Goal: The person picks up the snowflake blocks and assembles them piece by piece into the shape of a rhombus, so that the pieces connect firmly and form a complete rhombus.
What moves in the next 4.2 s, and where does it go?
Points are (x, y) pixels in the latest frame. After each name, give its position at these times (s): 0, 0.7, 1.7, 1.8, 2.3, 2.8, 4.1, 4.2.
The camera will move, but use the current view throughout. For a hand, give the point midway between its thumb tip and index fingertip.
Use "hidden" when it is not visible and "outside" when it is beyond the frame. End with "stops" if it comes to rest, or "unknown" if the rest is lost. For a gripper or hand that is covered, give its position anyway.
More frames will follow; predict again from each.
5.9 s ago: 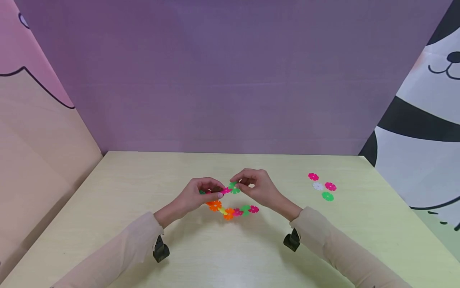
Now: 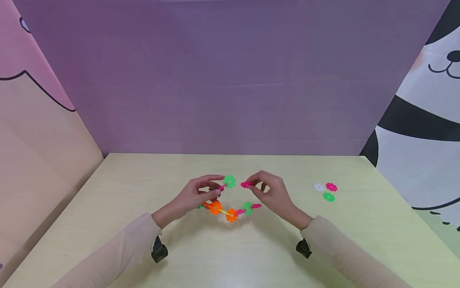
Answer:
pink snowflake block: (246, 184) (241, 183) (239, 185) (239, 185) (238, 185) (237, 185) stops
right hand: (255, 185) (249, 184) (248, 186) (247, 186) (246, 186) (245, 186) (252, 186) (257, 185)

